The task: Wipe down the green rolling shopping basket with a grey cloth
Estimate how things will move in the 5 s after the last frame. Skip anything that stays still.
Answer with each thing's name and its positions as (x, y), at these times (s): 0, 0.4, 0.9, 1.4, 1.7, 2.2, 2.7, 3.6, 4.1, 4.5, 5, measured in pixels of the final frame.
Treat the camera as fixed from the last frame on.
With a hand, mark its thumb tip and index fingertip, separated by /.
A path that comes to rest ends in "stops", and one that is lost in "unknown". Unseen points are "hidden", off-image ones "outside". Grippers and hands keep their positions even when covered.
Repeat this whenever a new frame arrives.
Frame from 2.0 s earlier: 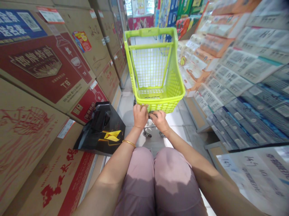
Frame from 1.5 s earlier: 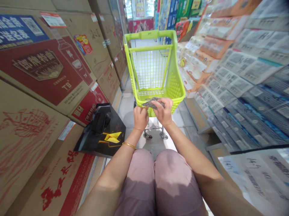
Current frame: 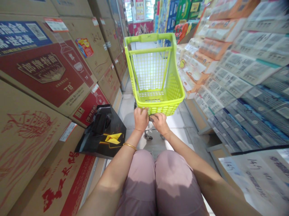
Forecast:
grey cloth: (152, 118) (151, 108) (151, 116) (153, 110) (152, 117) (161, 107) (164, 107) (158, 110) (157, 115) (154, 120) (155, 106)
left hand: (146, 112)/(148, 110) (145, 113)/(147, 113) (146, 112)/(148, 110) (146, 113)/(147, 111) (145, 111)/(147, 110) (154, 111)/(155, 104) (161, 105)/(161, 100) (157, 106)/(154, 104) (157, 105)/(155, 103) (154, 105)/(155, 102) (150, 106)/(151, 103)
right hand: (152, 119)/(149, 117) (153, 109)/(151, 106) (153, 118)/(150, 116) (154, 111)/(152, 110) (153, 118)/(150, 118) (163, 109)/(161, 106) (164, 108)/(163, 107) (158, 110)/(155, 108) (156, 117)/(153, 117) (156, 120)/(154, 118) (157, 107)/(154, 106)

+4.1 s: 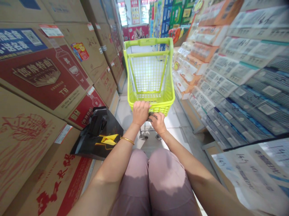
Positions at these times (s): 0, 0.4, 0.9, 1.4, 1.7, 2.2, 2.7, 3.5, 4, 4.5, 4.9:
grey cloth: (152, 116) (149, 120) (149, 107) (149, 119) (153, 110) (152, 115) (152, 116) (151, 119) (155, 112) (153, 116) (151, 121)
left hand: (151, 105)/(149, 104) (148, 106)/(149, 103) (144, 107)/(145, 104) (148, 106)/(147, 103) (148, 107)/(147, 104) (148, 107)/(147, 104) (148, 107)/(147, 104) (147, 107)/(146, 104) (151, 106)/(151, 104) stops
right hand: (151, 118)/(148, 117) (151, 120)/(149, 119) (150, 108)/(148, 106) (151, 121)/(147, 119) (154, 111)/(152, 109) (152, 117)/(149, 116) (153, 116)/(150, 114) (152, 120)/(150, 119) (156, 112)/(155, 109) (153, 117)/(152, 116) (153, 121)/(149, 120)

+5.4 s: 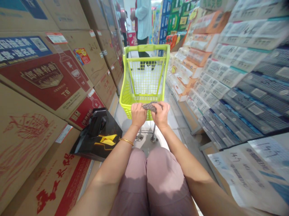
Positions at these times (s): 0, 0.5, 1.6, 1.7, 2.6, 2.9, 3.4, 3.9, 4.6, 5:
green rolling shopping basket: (144, 83) (144, 83) (144, 83) (144, 83) (144, 84) (144, 84) (144, 88) (147, 88) (149, 88) (149, 87)
grey cloth: (150, 107) (149, 120) (149, 121) (149, 120) (153, 113) (148, 106) (156, 101) (144, 102) (149, 98) (150, 100)
left hand: (147, 107)/(147, 108) (148, 106)/(147, 107) (148, 106)/(147, 107) (148, 106)/(147, 107) (146, 106)/(145, 109) (145, 107)/(144, 111) (142, 107)/(140, 113) (142, 109)/(144, 112) stops
right hand: (153, 108)/(152, 105) (150, 121)/(147, 119) (151, 121)/(148, 119) (151, 121)/(148, 118) (153, 114)/(152, 110) (146, 109)/(148, 106) (155, 103)/(155, 101) (146, 106)/(145, 102) (151, 100)/(151, 98) (150, 101)/(149, 99)

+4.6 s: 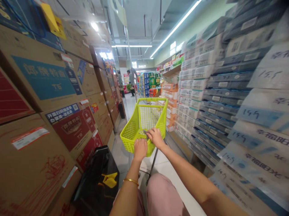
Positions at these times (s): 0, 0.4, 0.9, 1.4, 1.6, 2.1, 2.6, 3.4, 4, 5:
grey cloth: (145, 133) (147, 134) (147, 134) (149, 142) (148, 145) (147, 144) (144, 151) (141, 148) (140, 141) (142, 146)
left hand: (144, 140)/(145, 144) (143, 141)/(144, 145) (144, 141)/(144, 145) (145, 142)/(145, 146) (144, 142)/(144, 145) (143, 145)/(142, 140) (139, 150)/(137, 147) stops
right hand: (147, 134)/(147, 133) (147, 134)/(146, 133) (149, 135)/(148, 132) (148, 144)/(149, 141) (147, 148)/(148, 145) (147, 146)/(147, 144) (144, 152)/(143, 150) (140, 150)/(140, 147) (140, 144)/(139, 141) (142, 148)/(141, 145)

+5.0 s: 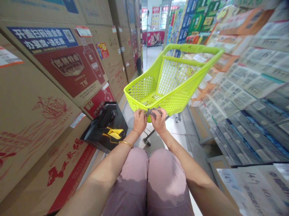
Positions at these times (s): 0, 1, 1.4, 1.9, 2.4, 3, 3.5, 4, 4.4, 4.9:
green rolling shopping basket: (164, 86) (164, 86) (164, 86) (165, 85) (164, 85) (172, 90) (178, 94) (182, 96) stops
grey cloth: (152, 113) (151, 118) (150, 115) (153, 113) (156, 106) (148, 107) (145, 109) (147, 119) (146, 106) (146, 110)
left hand: (146, 114)/(146, 111) (146, 114)/(146, 111) (145, 115)/(146, 110) (145, 112)/(145, 107) (150, 103)/(150, 110) (143, 102)/(141, 110) (141, 105)/(144, 107) (142, 105)/(144, 104) (142, 107)/(143, 102) (141, 107)/(143, 101)
right hand: (151, 115)/(151, 112) (151, 120)/(150, 118) (151, 117)/(149, 115) (155, 116)/(156, 112) (155, 109)/(157, 103) (148, 111)/(148, 106) (146, 113)/(144, 110) (148, 121)/(145, 119) (148, 109)/(146, 105) (149, 114)/(145, 112)

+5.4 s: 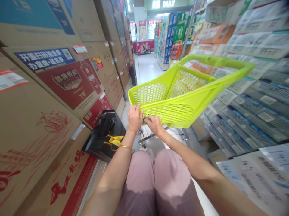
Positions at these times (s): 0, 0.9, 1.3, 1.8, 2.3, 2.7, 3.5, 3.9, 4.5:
green rolling shopping basket: (177, 97) (180, 93) (178, 94) (177, 93) (176, 93) (177, 93) (176, 94) (174, 94) (170, 93)
grey cloth: (146, 119) (145, 121) (147, 111) (143, 122) (148, 113) (146, 118) (145, 108) (141, 110) (145, 107)
left hand: (142, 111)/(141, 105) (144, 107)/(143, 105) (144, 109)/(143, 106) (142, 107)/(141, 105) (143, 108)/(142, 106) (143, 108)/(142, 106) (140, 107)/(140, 107) (137, 105)/(137, 105) (140, 103)/(140, 101)
right hand: (147, 121)/(144, 120) (146, 123)/(143, 122) (147, 113)/(144, 111) (145, 126)/(142, 124) (148, 115)/(144, 112) (146, 121)/(142, 120) (147, 110)/(142, 108) (144, 114)/(140, 112) (146, 111)/(142, 110)

